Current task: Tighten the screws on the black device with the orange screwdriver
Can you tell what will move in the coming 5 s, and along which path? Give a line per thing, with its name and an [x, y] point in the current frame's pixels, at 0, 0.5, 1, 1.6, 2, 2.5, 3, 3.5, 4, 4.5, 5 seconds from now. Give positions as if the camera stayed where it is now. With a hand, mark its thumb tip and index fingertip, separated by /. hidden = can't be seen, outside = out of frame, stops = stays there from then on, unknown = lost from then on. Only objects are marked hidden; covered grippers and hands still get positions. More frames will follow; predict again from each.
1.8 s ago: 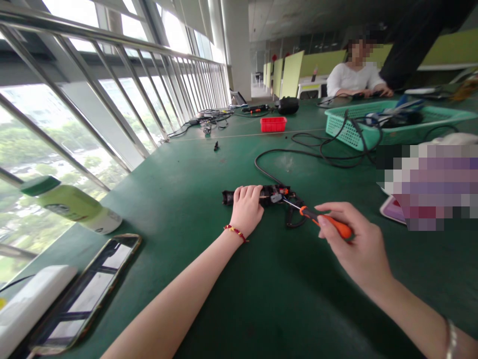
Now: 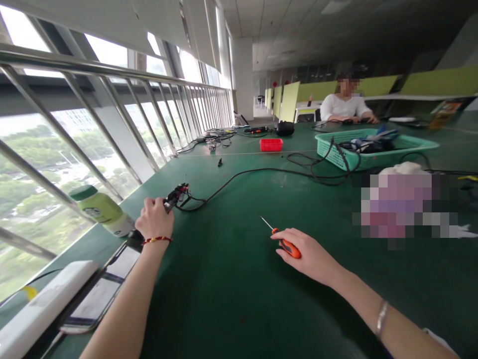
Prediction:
orange and black screwdriver: [282, 240] [283, 241] [284, 241] [292, 236] [292, 239] [298, 228] [296, 232] [285, 244] [280, 249] stops
black corded device: [164, 207] [164, 209] [235, 208] [252, 197] [252, 197] [252, 197] [252, 197] [247, 199] stops
left hand: [170, 206]/[167, 203] [164, 208]/[168, 200] [234, 210]/[237, 201] [222, 197]/[228, 192] [201, 219]/[210, 215] [243, 234]/[248, 232] [254, 219]/[259, 219] [247, 207]/[253, 204] [247, 206]/[252, 205] [251, 206]/[254, 206] [254, 205]/[258, 202]
right hand: [279, 253]/[272, 241] [279, 253]/[271, 241] [280, 251]/[274, 241] [284, 243]/[281, 238] [285, 247]/[281, 245] [294, 230]/[290, 232] [291, 234]/[286, 236] [283, 251]/[274, 249] [278, 260]/[269, 253] stops

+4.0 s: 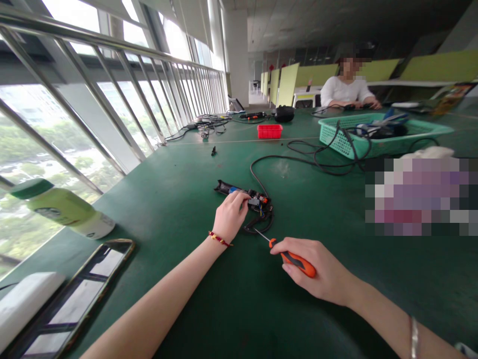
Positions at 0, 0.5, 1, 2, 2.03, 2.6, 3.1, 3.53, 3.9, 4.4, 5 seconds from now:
orange and black screwdriver: [286, 253] [285, 255] [285, 255] [285, 253] [285, 253] [302, 226] [310, 223] [309, 221] [307, 221] [303, 221] [305, 217]
left hand: [245, 201]/[251, 200] [249, 201]/[252, 201] [253, 200]/[257, 196] [257, 204]/[260, 204] [257, 204]/[260, 205] [240, 205]/[246, 189] [247, 207]/[254, 192] stops
right hand: [284, 267]/[273, 259] [284, 269]/[272, 259] [282, 269]/[272, 259] [279, 268]/[270, 253] [279, 267]/[270, 253] [304, 234]/[297, 228] [311, 227]/[309, 225] [310, 225]/[308, 223] [314, 223]/[306, 219] [309, 228]/[312, 217] [313, 226]/[313, 211]

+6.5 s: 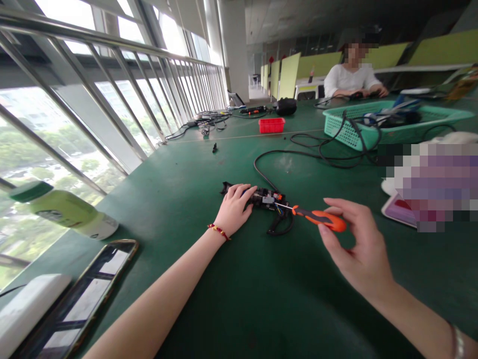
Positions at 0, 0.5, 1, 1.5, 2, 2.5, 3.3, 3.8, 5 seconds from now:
right hand: [320, 226]/[323, 205] [317, 228]/[317, 211] [316, 228]/[315, 213] [317, 228]/[321, 205] [317, 229]/[320, 206] [319, 226]/[328, 201] [317, 226]/[321, 205] [324, 222]/[322, 211] [314, 229]/[314, 218]

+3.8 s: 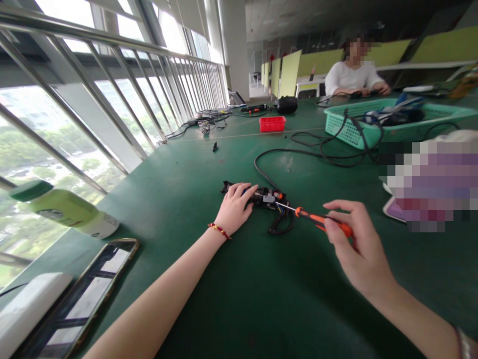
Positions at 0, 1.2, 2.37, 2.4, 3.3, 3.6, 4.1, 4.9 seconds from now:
right hand: [325, 221]/[323, 210] [315, 228]/[315, 217] [323, 224]/[325, 202] [322, 225]/[322, 205] [318, 227]/[319, 209] [318, 227]/[320, 208] [316, 228]/[316, 213] [320, 225]/[326, 203]

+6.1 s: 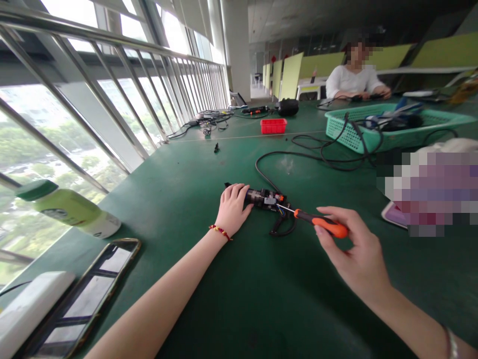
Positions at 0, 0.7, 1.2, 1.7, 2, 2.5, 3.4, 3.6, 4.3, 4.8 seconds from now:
right hand: [316, 229]/[317, 215] [316, 229]/[315, 213] [308, 235]/[303, 225] [307, 237]/[302, 227] [306, 236]/[301, 224] [322, 224]/[314, 214] [325, 220]/[318, 212] [324, 222]/[317, 213] [324, 221]/[328, 204] [325, 221]/[330, 202]

